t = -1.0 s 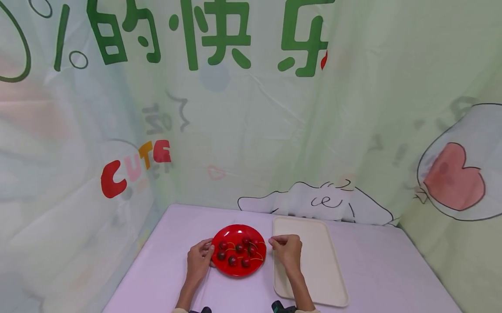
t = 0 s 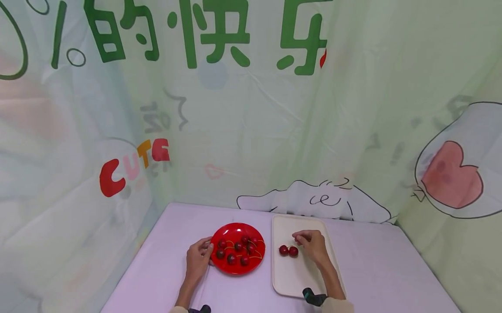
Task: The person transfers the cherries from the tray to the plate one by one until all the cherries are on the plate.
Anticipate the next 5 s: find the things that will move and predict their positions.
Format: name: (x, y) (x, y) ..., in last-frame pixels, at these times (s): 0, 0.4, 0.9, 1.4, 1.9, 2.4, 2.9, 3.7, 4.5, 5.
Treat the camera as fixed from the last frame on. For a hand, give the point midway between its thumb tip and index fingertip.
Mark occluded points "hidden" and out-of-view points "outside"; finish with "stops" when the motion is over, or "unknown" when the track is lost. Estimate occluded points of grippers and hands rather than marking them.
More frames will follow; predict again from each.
dark red cherry with stem: (283, 250) (283, 250) (283, 250) (282, 248) (282, 247) (283, 243) (285, 239) (283, 236) (276, 231) (268, 230)
right hand: (307, 236) (305, 242) (303, 246) (303, 245) (303, 244) (305, 241) (307, 239) (306, 237) (298, 231) (291, 228)

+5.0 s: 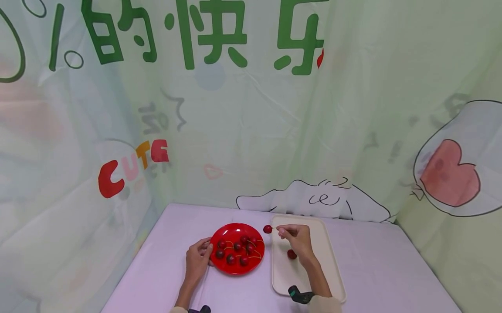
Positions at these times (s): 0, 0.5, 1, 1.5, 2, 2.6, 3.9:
dark red cherry with stem: (267, 230) (259, 230) (250, 233) (243, 235) (237, 235) (236, 237) (236, 240)
right hand: (290, 228) (281, 228) (272, 232) (266, 233) (260, 233) stops

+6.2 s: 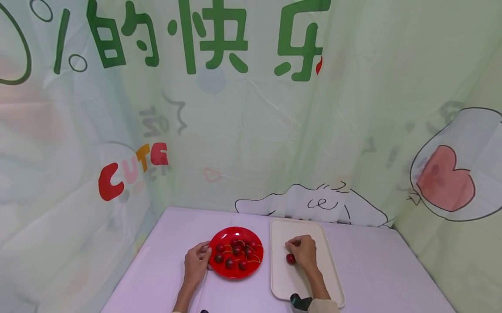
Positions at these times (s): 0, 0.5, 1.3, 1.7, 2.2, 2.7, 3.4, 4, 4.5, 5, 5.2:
dark red cherry with stem: (291, 258) (294, 259) (293, 249) (281, 245) (274, 240) (264, 239) (251, 238) (237, 237) (229, 238) stops
right hand: (299, 243) (301, 241) (301, 236) (298, 234) (297, 232) (289, 233) (276, 231) (262, 229) (253, 228) (249, 229) (247, 230)

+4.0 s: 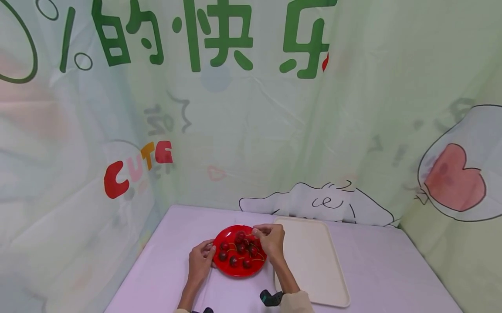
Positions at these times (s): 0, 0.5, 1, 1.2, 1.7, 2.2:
dark red cherry with stem: (241, 236) (233, 237) (230, 236) stops
right hand: (266, 228) (257, 227) (253, 227) (252, 229) (249, 230) (248, 232)

